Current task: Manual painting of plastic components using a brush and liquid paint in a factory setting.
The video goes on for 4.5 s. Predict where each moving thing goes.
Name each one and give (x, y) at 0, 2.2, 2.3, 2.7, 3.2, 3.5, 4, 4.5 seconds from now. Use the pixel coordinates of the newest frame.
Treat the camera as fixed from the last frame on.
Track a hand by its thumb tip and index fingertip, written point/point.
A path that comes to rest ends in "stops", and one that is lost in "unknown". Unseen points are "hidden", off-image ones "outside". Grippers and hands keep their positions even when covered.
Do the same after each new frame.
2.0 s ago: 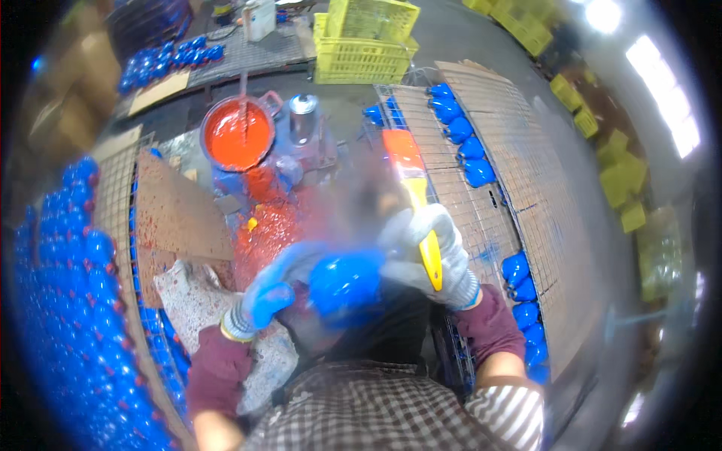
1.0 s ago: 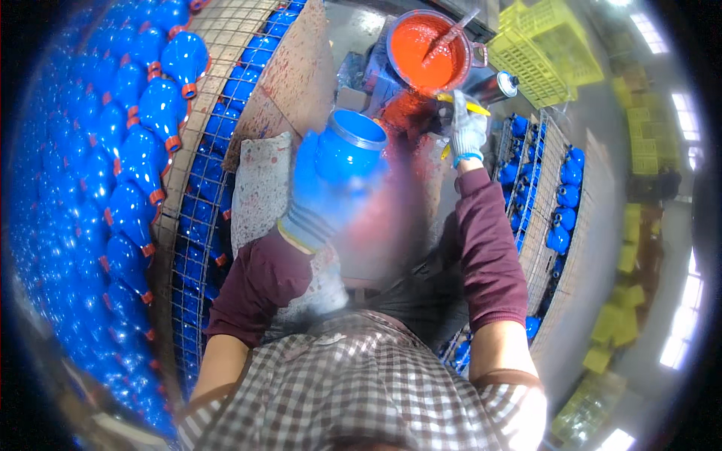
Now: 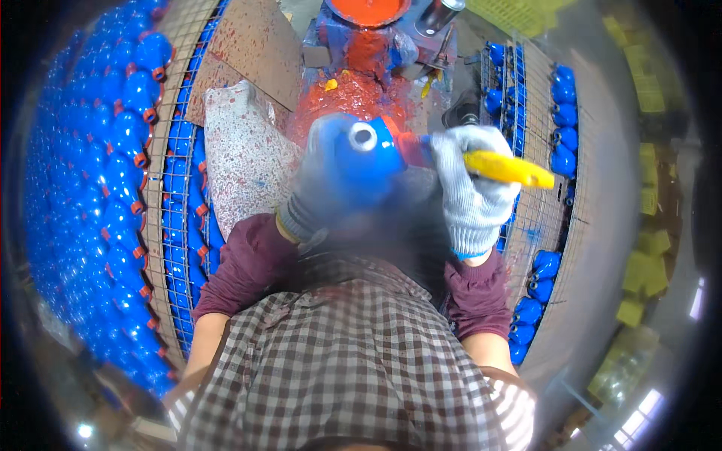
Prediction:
yellow-handled paintbrush: (463, 160) (407, 115) (402, 113) (473, 112) (440, 120) (456, 155) (416, 119) (480, 139)
glossy blue spouted housing: (365, 158) (366, 178) (382, 181) (377, 186) (375, 182) (360, 174) (349, 200) (364, 163)
left hand: (383, 181)/(357, 124) (379, 211)/(348, 163) (374, 220)/(361, 171) (392, 211)/(398, 154) (373, 204)/(391, 160) (362, 191)/(374, 149) (334, 212)/(360, 163) (358, 186)/(369, 126)
right hand: (432, 147)/(446, 143) (428, 137)/(408, 118) (416, 135)/(394, 127) (466, 98)/(464, 96) (419, 119)/(432, 115) (459, 156)/(463, 145) (435, 121)/(421, 102) (478, 129)/(489, 123)

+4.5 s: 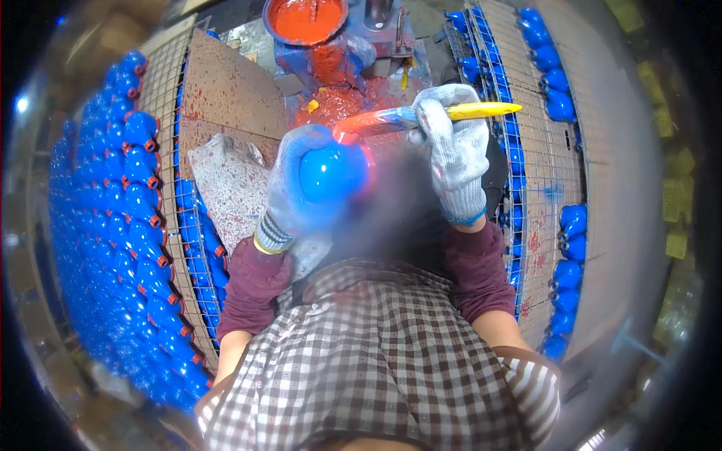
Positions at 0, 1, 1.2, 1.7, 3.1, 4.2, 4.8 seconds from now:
yellow-handled paintbrush: (429, 115) (394, 207) (398, 186) (433, 133) (556, 100) (349, 30) (374, 54)
glossy blue spouted housing: (333, 175) (314, 151) (308, 148) (150, 93) hidden (141, 100) (141, 100)
glossy blue spouted housing: (560, 106) (560, 106) (560, 106) (560, 106) (565, 110) (266, 124) (246, 132)
left hand: (338, 197)/(323, 141) (334, 157)/(301, 130) (292, 141)/(307, 126) (160, 86)/(161, 77) (155, 188)/(152, 181) (240, 150)/(283, 122) (232, 139)/(281, 114)
right hand: (422, 106)/(434, 96) (374, 201)/(389, 193) (381, 202)/(391, 191) (464, 133)/(429, 129) (536, 97)/(546, 91) (349, 23)/(345, 27) (391, 38)/(375, 48)

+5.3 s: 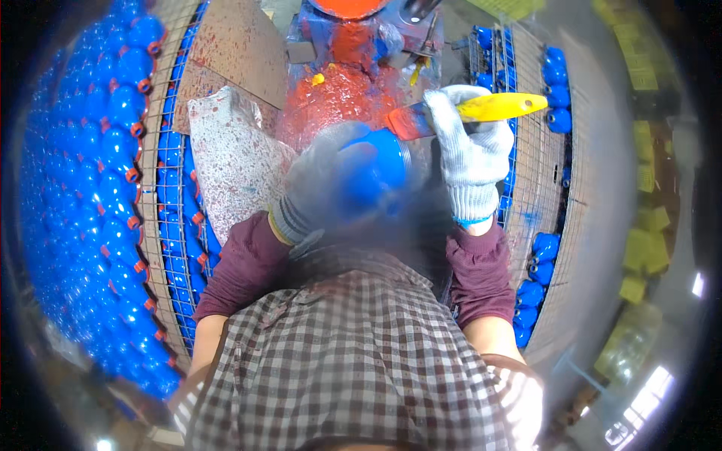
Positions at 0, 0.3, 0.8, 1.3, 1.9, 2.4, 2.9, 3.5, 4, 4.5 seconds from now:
yellow-handled paintbrush: (463, 113) (474, 163) (451, 200) (453, 131) (425, 105) (438, 128) (447, 108) (421, 101) (470, 167) (406, 119)
glossy blue spouted housing: (372, 169) (372, 175) (340, 163) (337, 158) (370, 186) (362, 180) (384, 190) (382, 196) (365, 180) (376, 211)
left hand: (384, 195)/(370, 143) (388, 184)/(368, 134) (298, 131)/(358, 123) (343, 152)/(354, 129) (368, 195)/(370, 145) (359, 200)/(345, 159) (400, 198)/(410, 159) (390, 194)/(391, 173) (373, 199)/(379, 138) (330, 212)/(366, 160)
right hand: (427, 105)/(440, 95) (442, 144)/(458, 141) (424, 204)/(443, 195) (474, 135)/(464, 115) (402, 107)/(410, 102) (437, 136)/(437, 122) (431, 131)/(438, 110) (400, 104)/(415, 102) (462, 165)/(472, 157) (422, 124)/(403, 104)

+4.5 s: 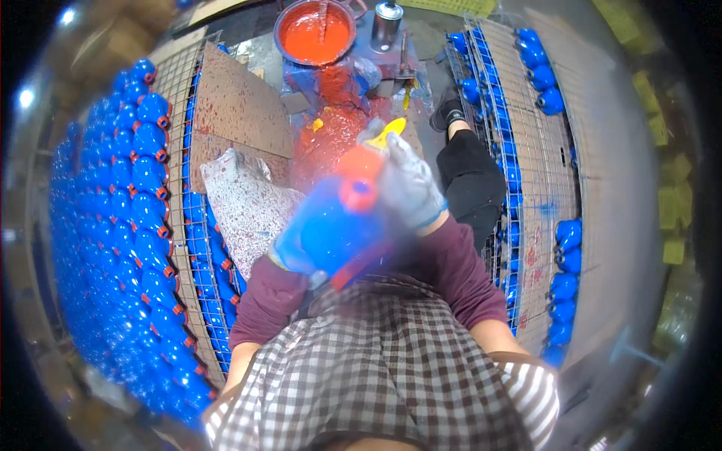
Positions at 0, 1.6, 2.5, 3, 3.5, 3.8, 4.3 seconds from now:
yellow-handled paintbrush: (376, 144) (434, 142) (554, 108) (456, 98) (355, 48) (345, 56) (407, 96)
glossy blue spouted housing: (342, 229) (167, 87) hidden hidden hidden hidden hidden
glossy blue spouted housing: (551, 101) (551, 101) (547, 102) (401, 164) (277, 137) (257, 153) (278, 151)
left hand: (323, 240)/(349, 190) (172, 70)/(163, 80) (168, 205)/(162, 198) (373, 171)/(388, 137) (253, 157)/(291, 131) (258, 170)/(268, 140) (258, 162)/(271, 136)
right hand: (391, 145)/(370, 132) (455, 133)/(437, 135) (542, 113)/(542, 105) (460, 145)/(464, 130) (352, 43)/(347, 46) (336, 52)/(343, 56) (423, 90)/(405, 91)

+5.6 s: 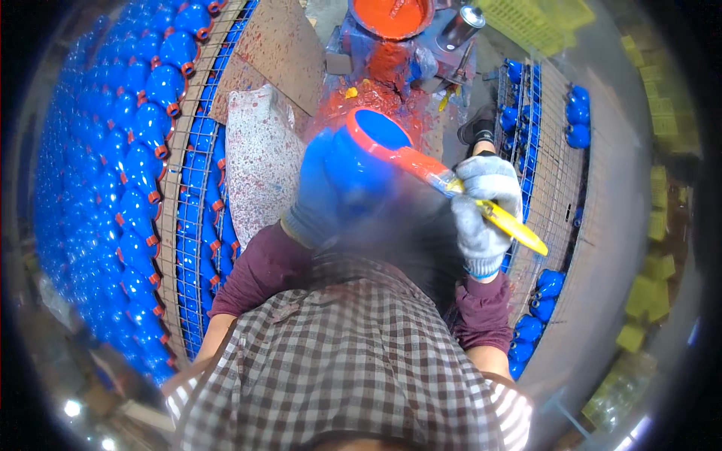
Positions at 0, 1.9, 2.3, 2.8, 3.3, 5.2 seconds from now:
yellow-handled paintbrush: (465, 194) (454, 126) (449, 117) (471, 170) (411, 135) (467, 131)
glossy blue spouted housing: (363, 156) (402, 187) (406, 194) (390, 178) (377, 201) outside
left hand: (350, 143)/(374, 141) (391, 207)/(402, 141) (393, 210)/(416, 169) (391, 208)/(402, 152) (367, 189)/(376, 169) outside
right hand: (448, 195)/(470, 186) (449, 146)/(442, 124) (434, 114)/(443, 109) (452, 162)/(462, 155) (424, 146)/(419, 126) (475, 136)/(472, 126)

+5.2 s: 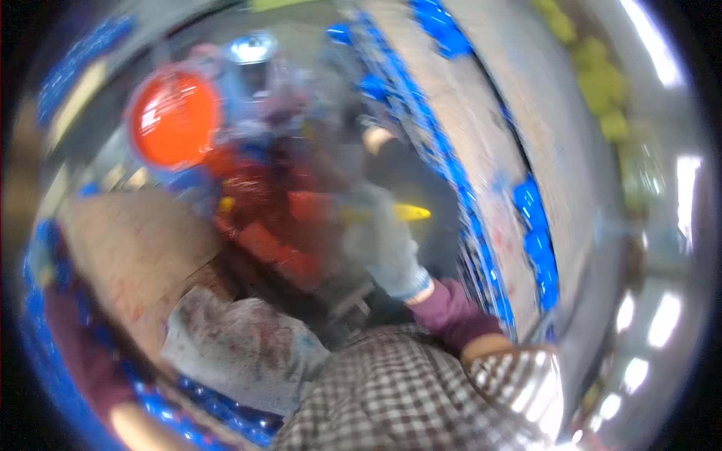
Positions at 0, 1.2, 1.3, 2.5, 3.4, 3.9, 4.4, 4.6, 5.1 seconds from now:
yellow-handled paintbrush: (359, 210) (540, 269) (534, 275) (316, 172) (397, 366) (383, 326) (379, 288) (317, 281) (392, 295)
glossy blue spouted housing: (527, 197) (459, 316) (446, 337) (240, 333) (294, 332) (294, 356) (310, 347) (331, 344) (320, 348)
left hand: (53, 229)/(54, 227) (381, 342)/(372, 281) (375, 347)/(369, 283) (222, 363)/(225, 299) (328, 344)/(273, 317) (262, 366)/(294, 325) (327, 360)/(288, 315) (345, 344)/(314, 325) (328, 372)/(303, 310)
right hand: (371, 215)/(359, 190) (512, 313)/(534, 303) (508, 329)/(530, 311) (339, 154)/(315, 152) (373, 363)/(382, 370) (380, 330)/(387, 315) (360, 294)/(356, 279) (307, 298)/(304, 286) (385, 296)/(387, 286)

